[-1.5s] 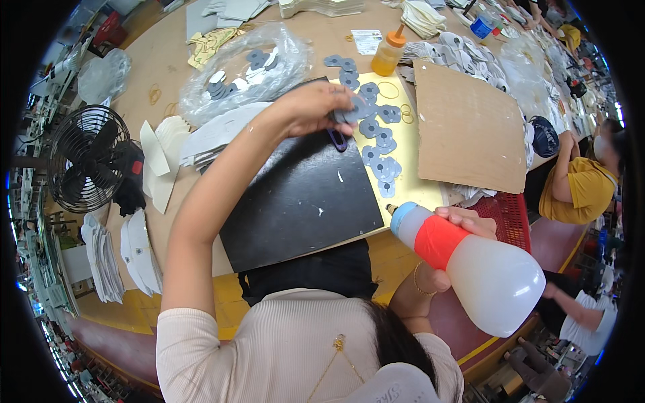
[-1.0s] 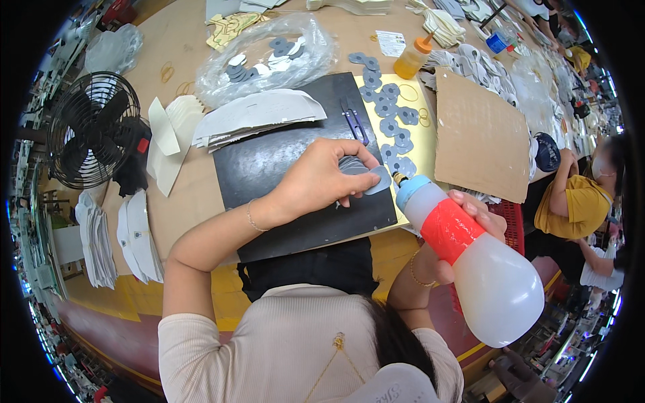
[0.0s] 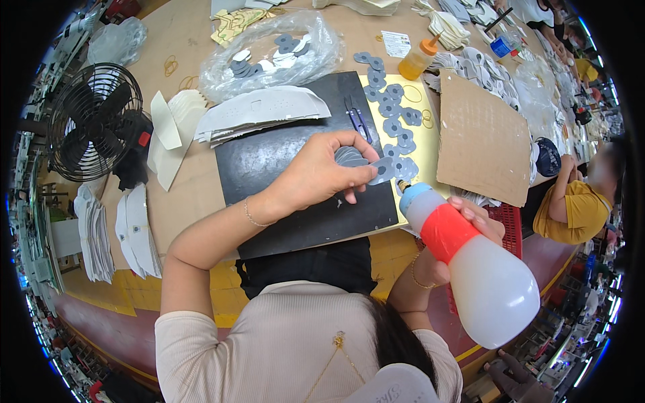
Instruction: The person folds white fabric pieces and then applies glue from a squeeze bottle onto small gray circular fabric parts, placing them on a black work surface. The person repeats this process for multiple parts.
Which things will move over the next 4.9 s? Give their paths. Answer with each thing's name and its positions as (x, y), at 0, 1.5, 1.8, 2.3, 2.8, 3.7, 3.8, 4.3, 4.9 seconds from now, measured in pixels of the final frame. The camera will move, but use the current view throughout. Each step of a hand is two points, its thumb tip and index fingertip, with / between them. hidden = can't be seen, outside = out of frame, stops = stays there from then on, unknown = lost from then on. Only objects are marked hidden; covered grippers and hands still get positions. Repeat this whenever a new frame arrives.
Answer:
white squeeze glue bottle with red band: (471, 257) (462, 265) (470, 268) (479, 266) (475, 269) (457, 269) (460, 268) (458, 278) (452, 277)
stack of gray round fabric pieces: (351, 159) (356, 119) (372, 81) (356, 113) (346, 165) (348, 176) (348, 177) (342, 169) (349, 174)
gray round fabric piece: (382, 170) (378, 128) (382, 93) hidden hidden hidden hidden hidden hidden
gray round fabric piece: hidden hidden hidden hidden (373, 180) (377, 192) (381, 192) (385, 178) (393, 178)
left hand: (375, 174)/(373, 165) (373, 130)/(365, 126) (377, 94)/(371, 86) (362, 103)/(371, 104) (371, 179)/(366, 170) (372, 192)/(370, 183) (375, 189)/(370, 183) (373, 179)/(363, 178) (379, 181)/(369, 181)
right hand: (419, 277)/(480, 217) (412, 279)/(464, 227) (420, 277)/(468, 228) (432, 281)/(482, 225) (426, 297)/(487, 225) (401, 287)/(467, 222) (405, 284)/(474, 222) (403, 300)/(459, 232) (398, 298)/(456, 232)

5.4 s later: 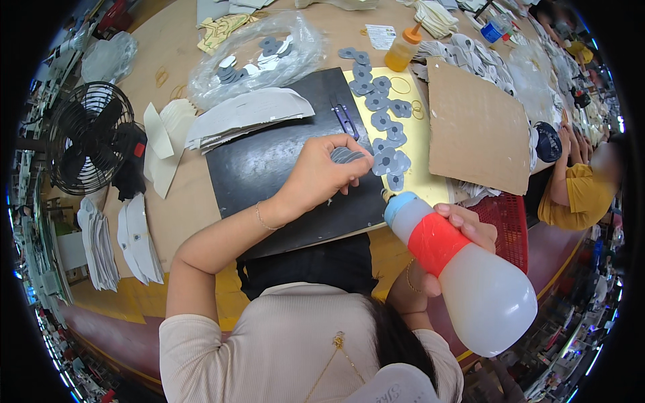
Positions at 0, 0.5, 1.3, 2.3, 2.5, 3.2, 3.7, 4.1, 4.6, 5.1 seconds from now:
white squeeze glue bottle with red band: (462, 270) (458, 258) (475, 268) (467, 258) (457, 265) (453, 258) (454, 267) (455, 264) (473, 273) (479, 261)
stack of gray round fabric pieces: (346, 156) (356, 166) (352, 94) (335, 167) (334, 166) (342, 178) (336, 164) (342, 168) (375, 125) (346, 156)
gray round fabric piece: (384, 161) (395, 169) (377, 101) hidden hidden hidden hidden hidden hidden hidden
gray round fabric piece: hidden hidden hidden (368, 176) (368, 175) (367, 191) (376, 168) (381, 168) (391, 132) hidden
left hand: (374, 163)/(366, 165) (384, 170)/(377, 172) (368, 103)/(365, 100) (360, 177)/(356, 176) (359, 175)/(355, 174) (364, 190)/(358, 188) (363, 175)/(357, 173) (369, 176)/(360, 177) (386, 137)/(378, 129) (371, 158)/(366, 159)
right hand: (412, 295)/(465, 223) (399, 272)/(458, 208) (422, 286)/(469, 225) (417, 282)/(478, 213) (406, 291)/(463, 217) (400, 286)/(462, 208) (402, 296)/(462, 221) (401, 287)/(459, 213) (424, 300)/(473, 231) (436, 289)/(489, 219)

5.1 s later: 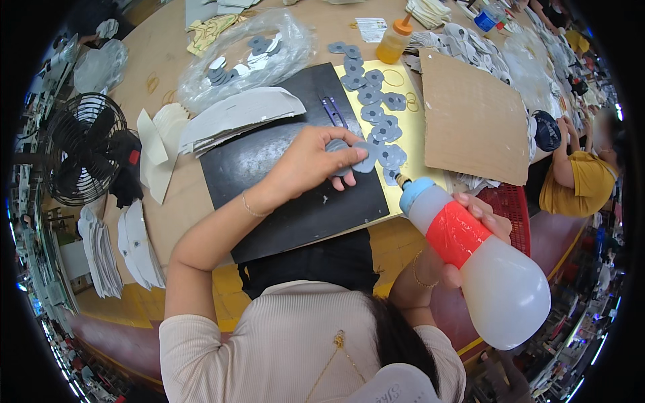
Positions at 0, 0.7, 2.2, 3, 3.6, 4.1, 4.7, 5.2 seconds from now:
white squeeze glue bottle with red band: (478, 258) (466, 255) (448, 264) (485, 271) (465, 263) (464, 266) (462, 258) (444, 261)
stack of gray round fabric pieces: (340, 153) (337, 170) (333, 170) (355, 140) (333, 174) (331, 174) (325, 169) (323, 166)
gray round fabric piece: (364, 157) (366, 176) (371, 168) hidden hidden hidden hidden hidden
gray round fabric piece: hidden hidden hidden hidden (362, 187) (363, 186) (360, 179) (362, 171)
left hand: (365, 154)/(360, 155) (362, 179)/(360, 175) (364, 172)/(354, 173) (370, 141)/(378, 138) (362, 187)/(353, 182) (363, 185)/(357, 181) (358, 175)/(349, 171) (357, 173)/(346, 171)
right hand: (434, 288)/(488, 214) (412, 279)/(476, 205) (395, 294)/(443, 216) (457, 305)/(490, 231) (417, 295)/(476, 216) (412, 289)/(474, 217) (411, 283)/(465, 212) (392, 292)/(450, 212)

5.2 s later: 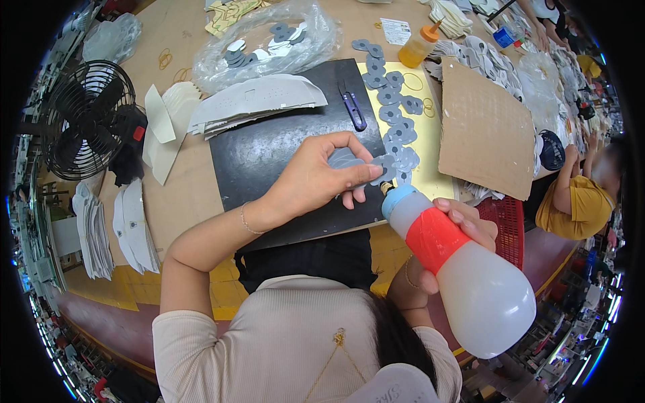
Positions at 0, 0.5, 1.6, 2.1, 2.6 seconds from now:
white squeeze glue bottle with red band: (461, 265) (466, 265) (489, 276) (482, 255) (472, 254)
stack of gray round fabric pieces: (345, 160) (347, 167) (384, 97) (352, 161) (348, 160)
left hand: (378, 171)/(366, 168) (375, 170)/(373, 174) (396, 89)/(391, 92) (375, 161)/(376, 156) (376, 169)/(377, 158)
right hand: (407, 292)/(469, 218) (414, 294)/(476, 223) (448, 298)/(494, 235) (434, 280)/(491, 211) (418, 273)/(481, 207)

